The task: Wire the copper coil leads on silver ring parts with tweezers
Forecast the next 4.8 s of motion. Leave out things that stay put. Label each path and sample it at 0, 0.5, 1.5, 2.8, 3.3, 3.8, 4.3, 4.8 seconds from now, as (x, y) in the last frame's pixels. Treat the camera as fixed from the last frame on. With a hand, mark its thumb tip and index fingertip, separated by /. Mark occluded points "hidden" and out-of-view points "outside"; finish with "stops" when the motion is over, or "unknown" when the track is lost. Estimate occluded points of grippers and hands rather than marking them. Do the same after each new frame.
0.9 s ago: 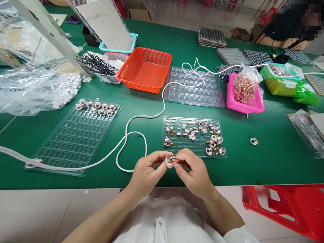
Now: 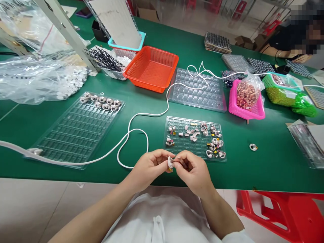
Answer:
silver ring part with copper coil: (171, 163) (170, 162) (169, 160) (171, 159) (170, 159) (170, 159) (168, 156) (169, 159)
metal tweezers: (181, 162) (181, 164) (181, 162) (180, 156) (179, 155) (179, 159) (178, 165) (175, 168)
left hand: (176, 160)/(176, 158) (175, 162)/(174, 160) (174, 159)/(173, 158) (171, 163)/(174, 158) (168, 163)/(170, 160) (169, 163)/(171, 161) (168, 161)/(169, 159) (168, 165)/(170, 162)
right hand: (176, 163)/(176, 166) (177, 164)/(172, 165) (173, 162)/(170, 163) (173, 161)/(174, 162) (171, 160)/(172, 162) (172, 161)/(171, 165) (174, 164)/(167, 161) (174, 167)/(167, 166)

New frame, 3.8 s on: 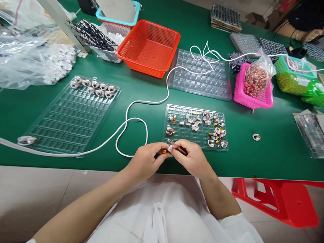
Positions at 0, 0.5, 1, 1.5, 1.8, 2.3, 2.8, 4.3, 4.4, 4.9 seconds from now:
metal tweezers: (179, 148) (179, 154) (176, 157) (173, 162) (174, 169) (209, 158) (216, 164) (198, 159) stops
left hand: (169, 152)/(171, 151) (169, 150)/(169, 148) (168, 154)/(170, 151) (170, 154)/(171, 149) (170, 154)/(172, 155) (171, 151)/(171, 150) (171, 145)/(173, 143) stops
right hand: (172, 150)/(171, 154) (175, 153)/(167, 150) (175, 156)/(167, 155) (178, 158)/(169, 156) (178, 163)/(167, 161) (200, 156)/(189, 153) (198, 160)/(193, 155) (185, 156)/(184, 150) (185, 156)/(185, 150) (183, 158)/(182, 153)

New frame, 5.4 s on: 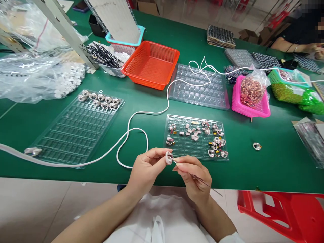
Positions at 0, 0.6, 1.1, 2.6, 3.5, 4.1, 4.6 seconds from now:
silver ring part with copper coil: (169, 158) (169, 158) (173, 160) (172, 165) (174, 170) (173, 164) (169, 161)
metal tweezers: (196, 177) (204, 169) (189, 160) (186, 159) (187, 160) (185, 157) (184, 156)
left hand: (171, 155)/(172, 153) (171, 157)/(173, 155) (174, 158)/(177, 159) (173, 162)/(180, 155) (175, 167)/(184, 161) (175, 162)/(179, 159) (173, 158)/(176, 159)
right hand: (181, 172)/(179, 168) (193, 167)/(188, 164) (173, 165)/(175, 160) (175, 165)/(178, 166) (177, 167)/(180, 168) (176, 165)/(176, 165) (178, 163)/(172, 164)

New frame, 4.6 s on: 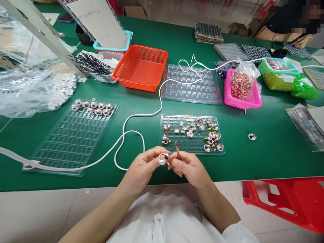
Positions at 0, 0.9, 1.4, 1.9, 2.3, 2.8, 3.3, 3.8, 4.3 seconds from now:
silver ring part with copper coil: (164, 159) (165, 159) (167, 159) (167, 157) (166, 158) (167, 160) (168, 160) (169, 162) (170, 162)
metal tweezers: (178, 153) (181, 152) (185, 156) (184, 157) (182, 159) (182, 157) (183, 153) (183, 154) (183, 157)
right hand: (172, 161)/(167, 161) (170, 160)/(171, 163) (173, 159)/(172, 162) (175, 157)/(175, 160) (172, 159)/(171, 161) (172, 158)/(171, 161) (170, 157)/(173, 160) (171, 160)/(173, 162) (172, 160)/(173, 164)

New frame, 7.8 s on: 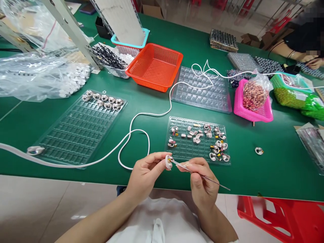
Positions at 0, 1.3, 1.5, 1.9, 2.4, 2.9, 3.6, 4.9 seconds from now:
metal tweezers: (199, 174) (207, 181) (207, 182) (206, 181) (204, 186) (202, 187) (202, 186) (256, 173)
left hand: (169, 159)/(171, 156) (173, 159)/(174, 159) (174, 160)/(175, 160) (175, 160)/(174, 160) (170, 160)/(171, 159) (172, 159)/(171, 157) (171, 159)/(171, 157) (175, 156)/(174, 159)
right hand: (194, 175)/(189, 168) (195, 181)/(192, 171) (194, 181)/(191, 171) (194, 180)/(190, 171) (191, 181)/(188, 172) (192, 184)/(189, 175) (191, 183)/(190, 174) (245, 166)/(230, 160)

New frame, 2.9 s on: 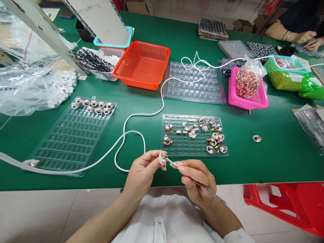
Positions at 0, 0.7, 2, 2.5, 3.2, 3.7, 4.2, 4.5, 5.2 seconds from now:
silver ring part with copper coil: (163, 158) (163, 158) (165, 155) (167, 153) (164, 157) (163, 157) (165, 159) stops
metal tweezers: (195, 181) (196, 181) (249, 161) (216, 143) (189, 156) (170, 175) stops
small silver cover piece: hidden hidden hidden (191, 134) (176, 156) (168, 159) hidden hidden hidden
left hand: (166, 157)/(165, 155) (165, 157)/(165, 155) (169, 153)/(168, 157) (170, 150)/(172, 154) (166, 155)/(171, 155) stops
right hand: (186, 180)/(181, 171) (186, 179)/(182, 170) (238, 155)/(223, 151) (195, 136)/(192, 137) (176, 160)/(180, 159) (174, 171)/(167, 162) stops

